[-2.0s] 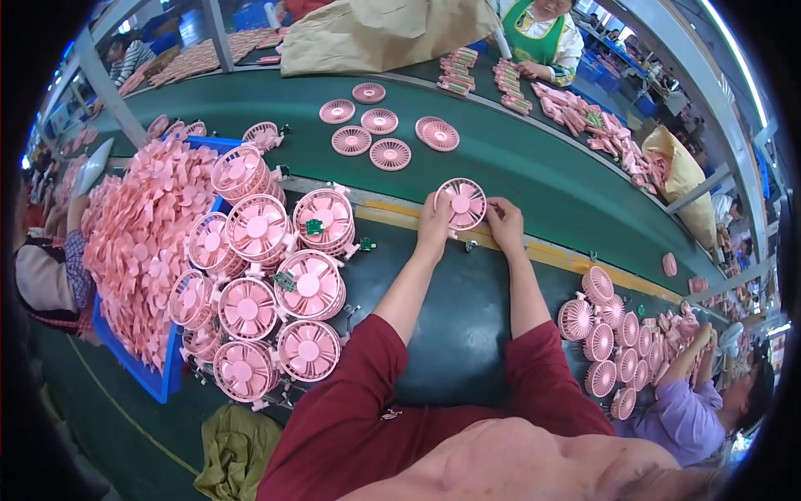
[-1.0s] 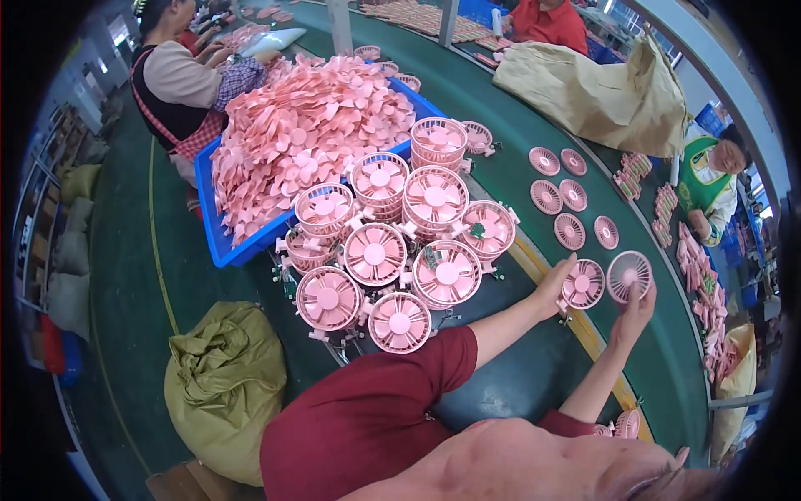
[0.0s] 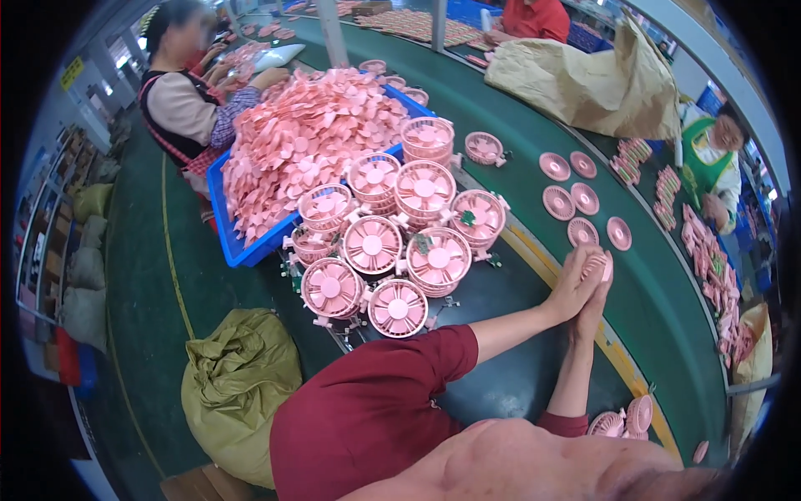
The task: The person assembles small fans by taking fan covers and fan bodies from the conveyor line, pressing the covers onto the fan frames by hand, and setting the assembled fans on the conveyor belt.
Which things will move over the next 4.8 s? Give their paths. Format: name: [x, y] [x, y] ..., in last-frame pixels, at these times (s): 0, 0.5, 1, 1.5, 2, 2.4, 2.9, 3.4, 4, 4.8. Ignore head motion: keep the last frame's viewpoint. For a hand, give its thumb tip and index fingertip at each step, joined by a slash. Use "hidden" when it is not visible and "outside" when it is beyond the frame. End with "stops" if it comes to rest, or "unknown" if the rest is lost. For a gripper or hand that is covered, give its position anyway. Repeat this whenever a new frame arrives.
pink fan body: [593, 267] [600, 268] [606, 269] [618, 279] [678, 360] stops
pink fan cover: [601, 267] [603, 269] [603, 270] [612, 279] [688, 362] stops
pink fan body: [483, 148] [483, 148] [483, 148] [483, 148] [483, 148] [548, 193] [601, 256] [590, 272] [597, 252] [595, 264]
pink fan cover: [583, 233] [583, 233] [583, 233] [583, 233] [583, 233] [607, 279] [611, 253] [593, 262] [600, 251] [593, 263]
left hand: [595, 267]/[594, 253] [587, 268]/[588, 250] [574, 250]/[582, 246] [574, 253]/[583, 248] [554, 197]/[556, 174] [537, 193]/[532, 171] [581, 223]/[577, 220] [581, 236]/[603, 248] [591, 237]/[592, 227] [593, 261]/[592, 233]
right hand: [600, 273]/[601, 253] [594, 275]/[595, 254] [573, 270]/[594, 253] [574, 271]/[589, 254] [618, 282]/[642, 276] [598, 286]/[611, 281] [620, 261]/[630, 253] [593, 267]/[611, 244] [605, 269]/[601, 243] [602, 262]/[615, 249]

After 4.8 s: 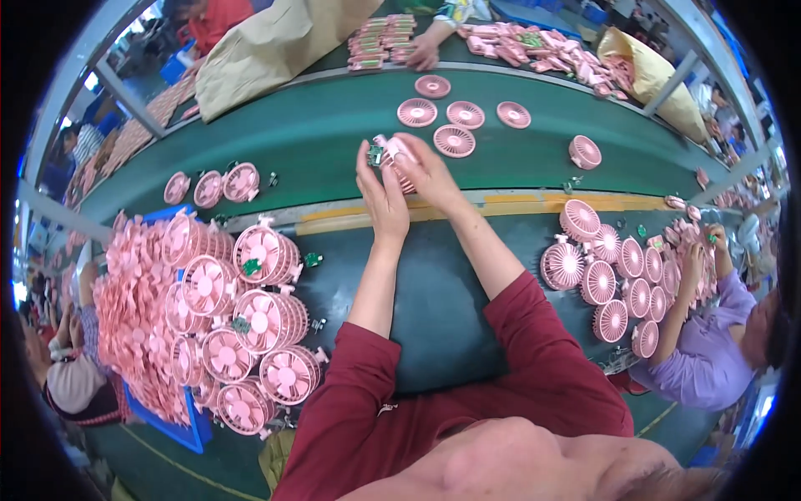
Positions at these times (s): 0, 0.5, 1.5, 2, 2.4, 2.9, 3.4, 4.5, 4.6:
pink fan body: [397, 167] [596, 147] stops
pink fan cover: [405, 160] [600, 144] stops
pink fan cover: [513, 115] [525, 116] [479, 86] [481, 103] [515, 122] [484, 146] [408, 249] [391, 188] [391, 186]
pink fan cover: [432, 86] [432, 86] [463, 87] [464, 106] [500, 127] [480, 150] [382, 291] stops
pink fan cover: [466, 114] [466, 114] [466, 114] [463, 110] [502, 131] [479, 151] [430, 269] stops
pink fan cover: [417, 113] [417, 113] [417, 113] [417, 113] [493, 136] [478, 153] [442, 236] stops
pink fan cover: [454, 140] [454, 140] [454, 140] [454, 140] [496, 145] [478, 158] [457, 252] stops
pink fan body: [240, 183] [240, 183] [240, 183] [240, 183] [240, 183] [240, 183] [337, 177] [390, 193] [392, 190]
left hand: [390, 167]/[368, 146] [417, 186]/[409, 162] [417, 192]/[411, 168] unknown
right hand: [401, 157]/[407, 132] [519, 114]/[535, 97] [464, 94]/[483, 74] [464, 116]/[477, 91] [500, 134]/[511, 102] [477, 172]/[475, 127] [414, 272]/[387, 238] [384, 199]/[383, 155] [382, 201]/[382, 155]

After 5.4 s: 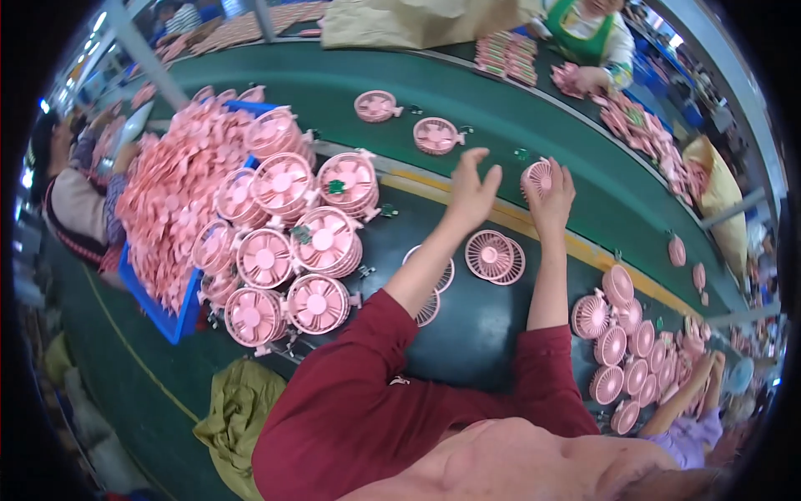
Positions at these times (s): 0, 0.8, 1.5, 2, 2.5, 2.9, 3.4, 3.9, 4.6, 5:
pink fan cover: [541, 179] [683, 270] stops
pink fan cover: [428, 268] [478, 271] [531, 207] [557, 206] [596, 200] [666, 227] stops
pink fan cover: [489, 254] [489, 254] [489, 254] [489, 254] [489, 254] [494, 246] [527, 214] [506, 194] [536, 200] [536, 193]
pink fan body: [537, 183] [686, 275] stops
pink fan body: [434, 135] [461, 146] [512, 202] [560, 205] [594, 201] [662, 228] stops
pink fan body: [374, 105] [374, 105] [374, 105] [374, 105] [374, 105] [420, 131] [458, 157] [479, 184] [533, 198] [542, 194]
left hand: [494, 170]/[480, 152] [447, 133]/[439, 118] [472, 167]/[495, 174] [489, 185]/[485, 173] [480, 142]/[472, 123] [440, 122]/[433, 112] [454, 140]/[454, 141] [468, 163]/[492, 167] [485, 170]/[491, 168] [484, 171]/[490, 167]
right hand: [527, 179]/[545, 159] [435, 263]/[440, 245] [478, 207]/[496, 192] [497, 182]/[488, 165] [539, 181]/[566, 173] [482, 248]/[492, 219] [527, 194]/[535, 194] [473, 205]/[496, 185] [490, 197]/[501, 164] [499, 185]/[503, 163]

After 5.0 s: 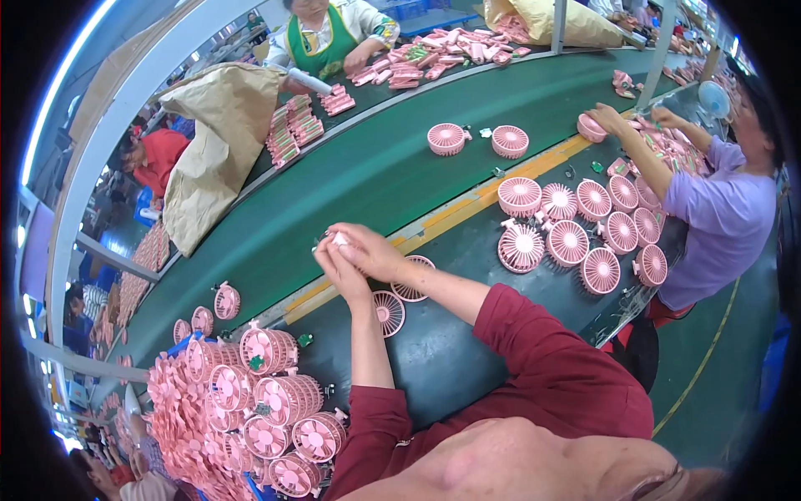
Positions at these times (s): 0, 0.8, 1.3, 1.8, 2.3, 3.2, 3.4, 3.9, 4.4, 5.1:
pink fan cover: [386, 313] [365, 321] [346, 282] [340, 262] [332, 255] [327, 250] [322, 253] [310, 262] [313, 230] [313, 230]
pink fan cover: [343, 240] [445, 159] stops
pink fan cover: [414, 277] [414, 277] [414, 277] [414, 277] [414, 277] [414, 277] [414, 277] [414, 277] [402, 296] [319, 255]
pink fan body: [337, 244] [439, 166] stops
pink fan body: [227, 302] [227, 302] [256, 282] [306, 258] [321, 256] [312, 253] [309, 256] [301, 267] [317, 233] [317, 233]
pink fan body: [202, 321] [202, 321] [202, 321] [202, 321] [202, 321] [202, 321] [202, 321] [202, 321] [239, 293] [299, 264]
left hand: [326, 246]/[331, 237] [275, 258]/[255, 255] [285, 257]/[267, 253] [297, 256]/[292, 258] [314, 249]/[330, 232] [352, 241]/[340, 234] [350, 243]/[338, 236] [346, 239]/[339, 228] [282, 273]/[260, 271] [306, 256]/[301, 255]
right hand: [341, 247]/[332, 226] [383, 309]/[370, 285] [360, 288]/[354, 266] [351, 283]/[342, 249] [349, 267]/[340, 230] [350, 230]/[335, 231] [352, 229]/[335, 236] [355, 226]/[351, 214] [410, 298]/[396, 270] [345, 238]/[345, 230]

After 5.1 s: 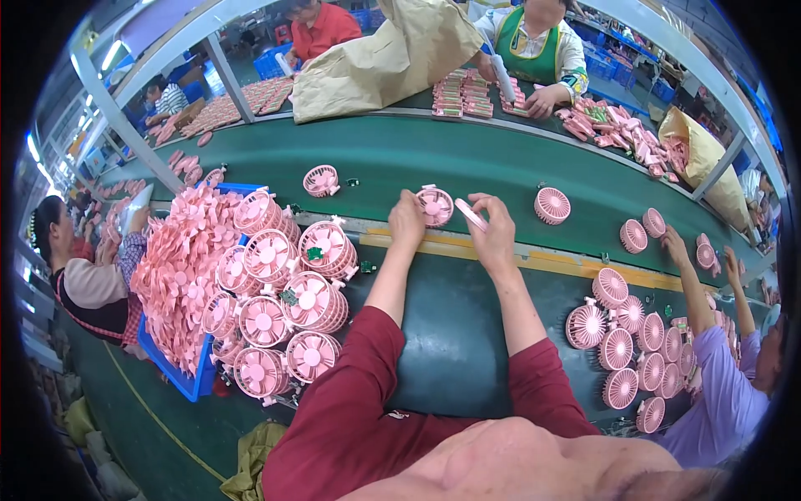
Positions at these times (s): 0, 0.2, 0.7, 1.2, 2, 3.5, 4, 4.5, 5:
pink fan cover: [471, 214] [470, 216] [463, 221] [465, 222] [463, 210] [476, 220] [565, 213] stops
pink fan body: [433, 207] [454, 222] [456, 224] [459, 224] [455, 212] [470, 221] [561, 216] stops
pink fan body: [320, 180] [320, 180] [320, 180] [320, 180] [320, 180] [320, 180] [412, 186] [426, 193] [410, 267]
left hand: [412, 202]/[408, 198] [439, 207]/[434, 202] [443, 208]/[447, 206] [451, 207]/[469, 204] [457, 205]/[456, 202] [442, 200]/[446, 197] [424, 208]/[422, 196] [425, 215]/[424, 203] [414, 273]/[412, 269]
right hand: [470, 215]/[478, 209] [470, 220]/[476, 212] [450, 234]/[464, 215] [452, 235]/[462, 201] [467, 215]/[464, 197] [464, 224]/[476, 195] [505, 218]/[513, 205] [489, 226]/[490, 222] [488, 219]/[488, 217]

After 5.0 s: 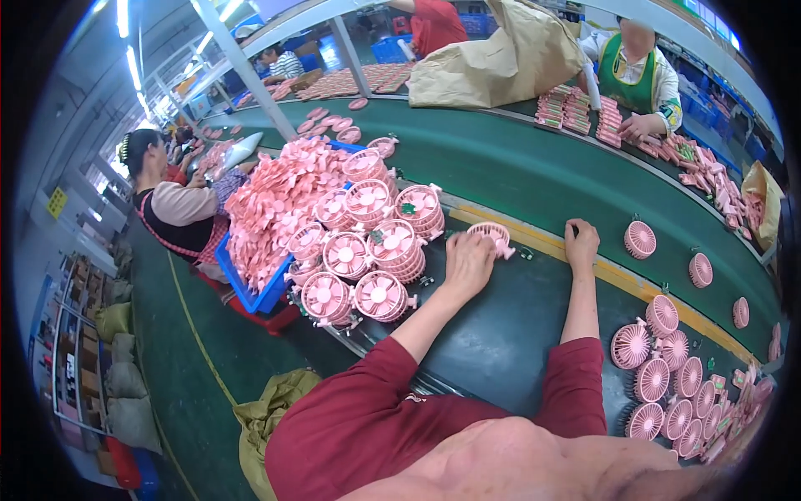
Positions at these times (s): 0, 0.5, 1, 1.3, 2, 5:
pink fan body: [488, 239] [478, 261] stops
left hand: [491, 252]/[490, 247] [530, 373]/[531, 367] [547, 400]/[537, 395] [557, 392]/[545, 394] stops

